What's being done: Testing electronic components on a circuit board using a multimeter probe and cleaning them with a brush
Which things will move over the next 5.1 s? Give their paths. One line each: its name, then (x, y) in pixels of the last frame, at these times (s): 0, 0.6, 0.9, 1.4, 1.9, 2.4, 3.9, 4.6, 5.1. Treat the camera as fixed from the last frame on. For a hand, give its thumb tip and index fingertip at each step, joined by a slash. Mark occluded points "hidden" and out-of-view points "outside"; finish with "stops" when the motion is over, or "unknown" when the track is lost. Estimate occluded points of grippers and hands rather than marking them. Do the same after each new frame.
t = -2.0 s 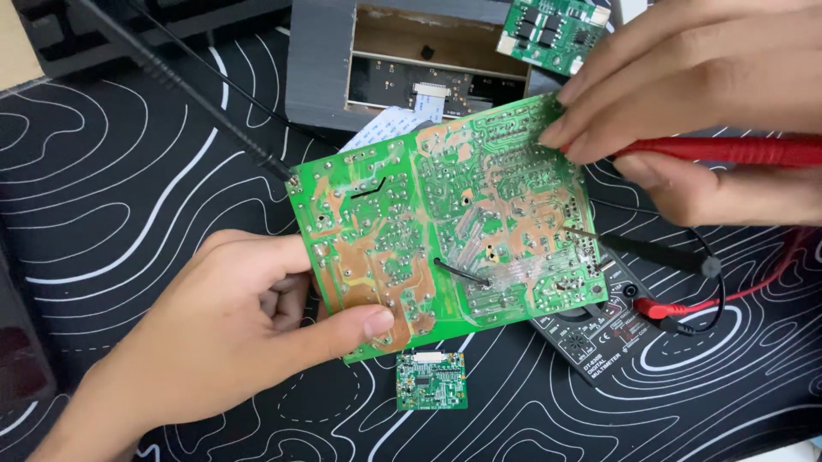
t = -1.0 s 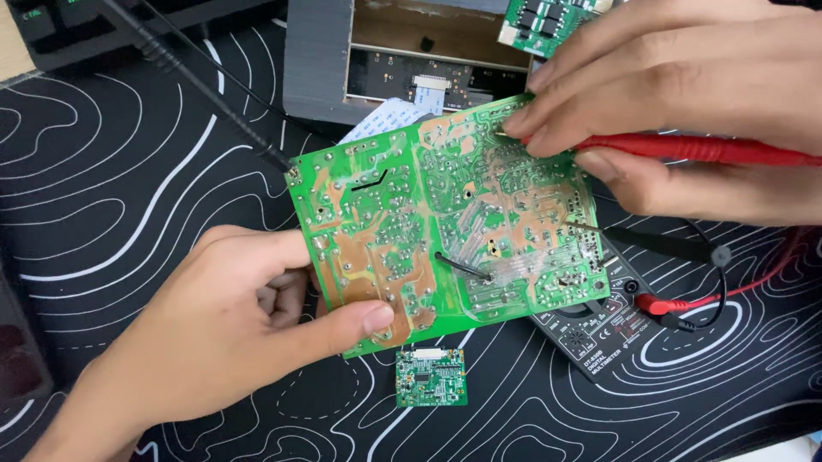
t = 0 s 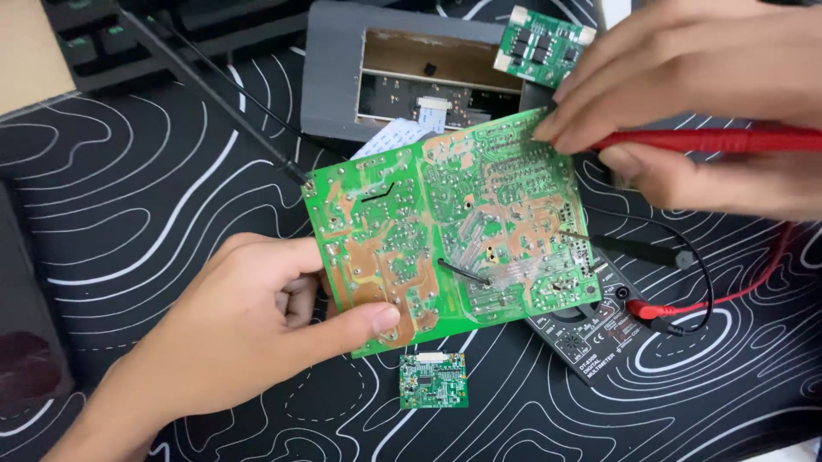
red multimeter probe: (687, 140) (708, 167) (708, 177) (685, 194) (638, 218) (641, 226) (706, 201) (704, 193) (713, 195)
large green circuit board: (450, 235) (454, 242) (453, 247) stops
left hand: (388, 320)/(366, 320) (390, 322)/(387, 312) (386, 325)/(398, 306) (389, 327)/(399, 305) (391, 327)/(398, 308) (390, 327)/(402, 304) stops
right hand: (719, 137)/(662, 129) (604, 181)/(578, 185) (611, 195)/(585, 189) (596, 211)/(561, 200) (569, 240)/(528, 213) (578, 254)/(535, 238) (608, 224)/(574, 222) (609, 216)/(579, 207) (609, 220)/(583, 213)

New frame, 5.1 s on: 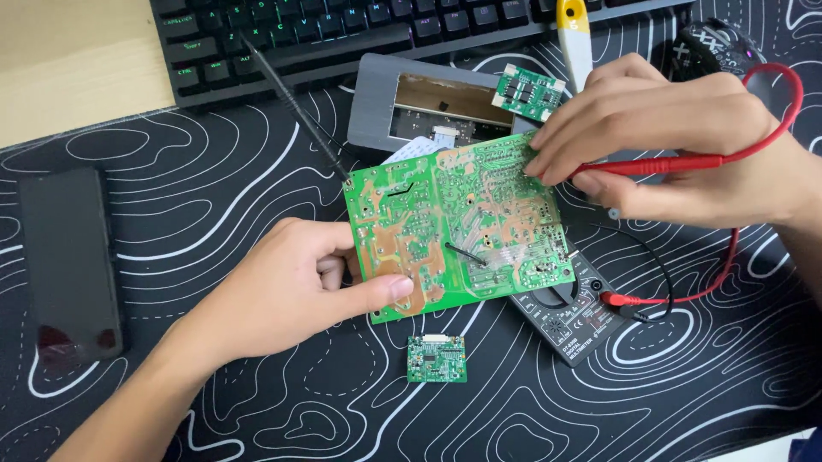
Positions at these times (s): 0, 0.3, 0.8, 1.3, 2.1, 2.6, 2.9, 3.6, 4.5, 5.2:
red multimeter probe: (636, 167) (641, 159) (619, 164) (601, 159) (615, 153) (626, 150) (632, 146) (647, 139) (645, 146) (647, 157)
left hand: (404, 289)/(418, 278) (404, 289)/(416, 281) (404, 293)/(404, 288) (407, 298)/(387, 307) (407, 307)/(367, 317) (407, 305)/(368, 314) (407, 307)/(369, 314) (406, 310)/(356, 313) (405, 313)/(339, 313) (406, 312)/(345, 315)
right hand: (571, 188)/(554, 187) (575, 182)/(558, 178) (555, 184)/(537, 179) (540, 180)/(520, 179) (554, 167)/(531, 175) (570, 166)/(542, 175) (574, 161)/(548, 169) (588, 155)/(561, 162) (588, 162)/(560, 166) (579, 176)/(560, 186)

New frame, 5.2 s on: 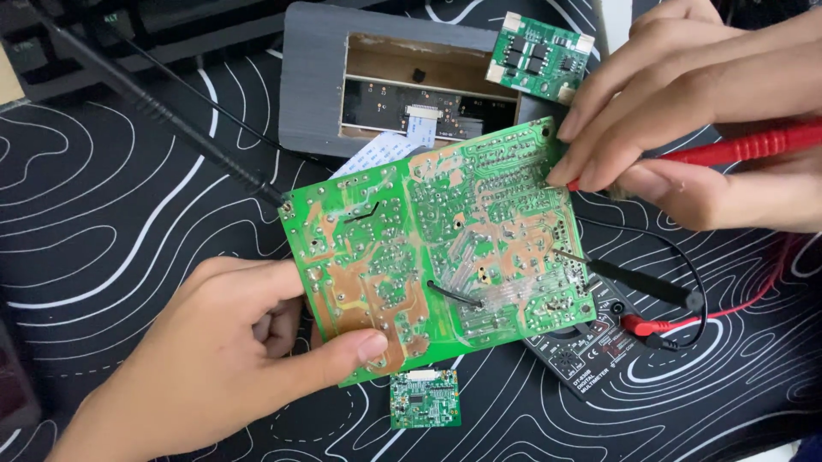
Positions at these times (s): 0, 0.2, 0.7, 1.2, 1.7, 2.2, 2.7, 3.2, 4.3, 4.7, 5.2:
red multimeter probe: (709, 154) (713, 158) (707, 199) (740, 195) (733, 180) (761, 216) (730, 201) (330, 340) (167, 304) (236, 310) (250, 320)
large green circuit board: (435, 253) (434, 251) (426, 245) (436, 236) (431, 237) (440, 242) (444, 244) (443, 258) stops
left hand: (375, 348)/(297, 359) (374, 346)/(305, 355) (364, 340)/(311, 357) (367, 358)/(371, 345) (367, 346)/(353, 343) (376, 341)/(363, 345) (364, 332)/(254, 400) (337, 342)/(331, 314) (259, 286)/(275, 250) (316, 308)/(332, 284) (320, 310)/(336, 263)
right hand: (603, 178)/(574, 188) (604, 179)/(566, 178) (586, 214)/(559, 206) (622, 201)/(585, 195) (627, 189)/(586, 188) (643, 233)/(590, 213) (635, 231)/(642, 188) outside/(281, 374) (643, 160)/(625, 129) (601, 280)/(596, 163) (574, 345)/(573, 180)

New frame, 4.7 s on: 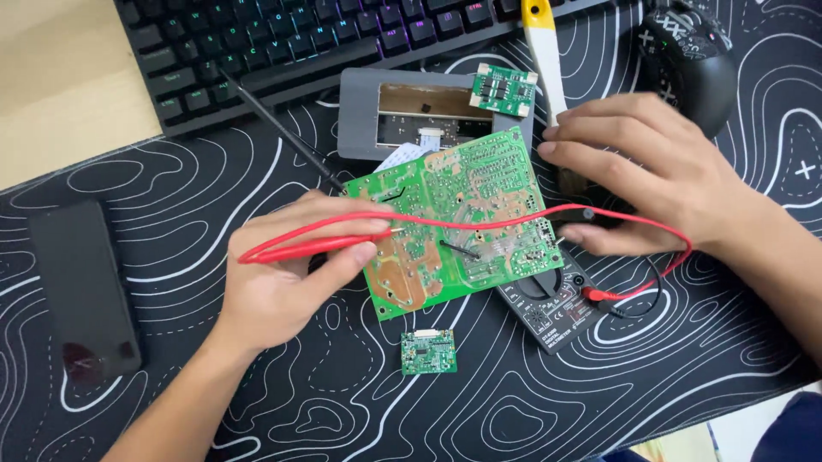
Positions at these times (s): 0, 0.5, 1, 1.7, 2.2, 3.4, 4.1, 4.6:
red multimeter probe: (324, 244) (332, 248) (344, 254) (325, 319) (172, 243) (301, 242) stops
black digital multimeter: (550, 300) (550, 300) (550, 300) (551, 314) (506, 314) stops
left hand: (371, 246)/(382, 229) (375, 243)/(385, 214) (383, 245)/(389, 218) (390, 246)/(419, 212) (239, 231)/(244, 195) (339, 236)/(354, 218) (340, 234)/(351, 210) (344, 235)/(356, 208)
right hand: (559, 230)/(545, 151) (548, 282)/(530, 161) (552, 286)/(529, 150) (551, 287)/(530, 153) (548, 281)/(528, 152) (550, 278)/(524, 148) stops

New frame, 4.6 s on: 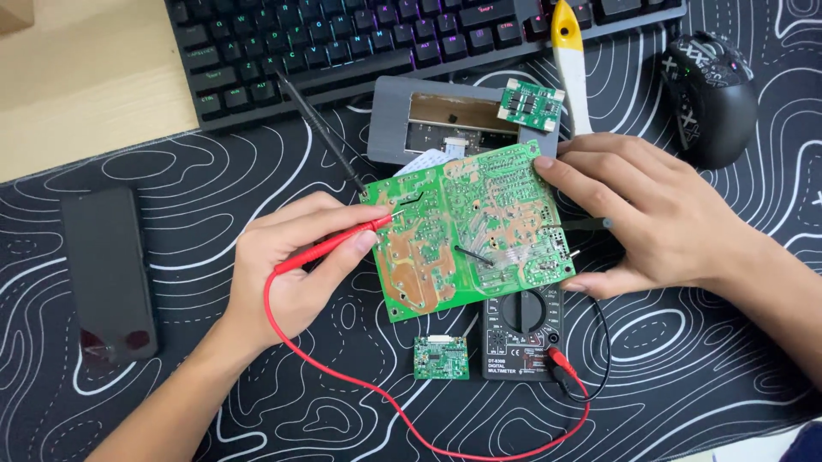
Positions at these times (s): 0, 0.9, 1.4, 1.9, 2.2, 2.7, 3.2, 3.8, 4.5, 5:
red multimeter probe: (331, 244) (340, 253) (344, 254) (345, 253) (344, 254) (344, 254) (334, 256) (333, 261) (334, 260) (332, 267)
small green board with white connector: (441, 358) (441, 358) (441, 358) (441, 358) (441, 358) (441, 358) (441, 358) (441, 358) (441, 358) (421, 365)
left hand: (371, 236)/(384, 211) (379, 241)/(389, 218) (380, 245)/(389, 221) (382, 243)/(392, 220) (381, 243)/(390, 220) (379, 240)/(387, 223) (377, 240)/(388, 228) (372, 248)/(387, 236) (375, 247)/(388, 237) (374, 254)/(389, 242)
right hand: (566, 292)/(546, 164) (564, 293)/(545, 165) (579, 173)/(613, 119) (572, 186)/(591, 97) (573, 184)/(591, 100) (571, 196)/(599, 115) (605, 218)/(650, 223) (657, 155)/(675, 166) (594, 408)/(584, 393) (425, 391)/(436, 343)

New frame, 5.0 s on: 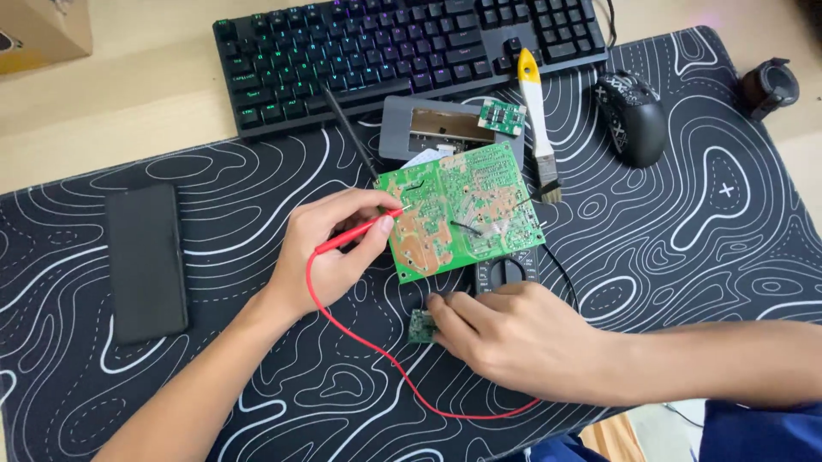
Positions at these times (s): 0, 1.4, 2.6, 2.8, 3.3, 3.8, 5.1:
small green board with white connector: (425, 326) (557, 225) (564, 220) (562, 219) (564, 256) stops
small green board with black chips and corner pads: (502, 117) (502, 117) (502, 117) (502, 117) (502, 117) (519, 118) (591, 192)
brush with white and yellow handle: (538, 124) (538, 124) (538, 124) (538, 124) (538, 124) (538, 124) (615, 112)
right hand: (431, 344)/(439, 301) (577, 244)/(563, 235) (578, 244)/(568, 209) (579, 248)/(570, 213) (574, 194)/(575, 170) (522, 137)/(526, 100) (619, 150)/(635, 143)

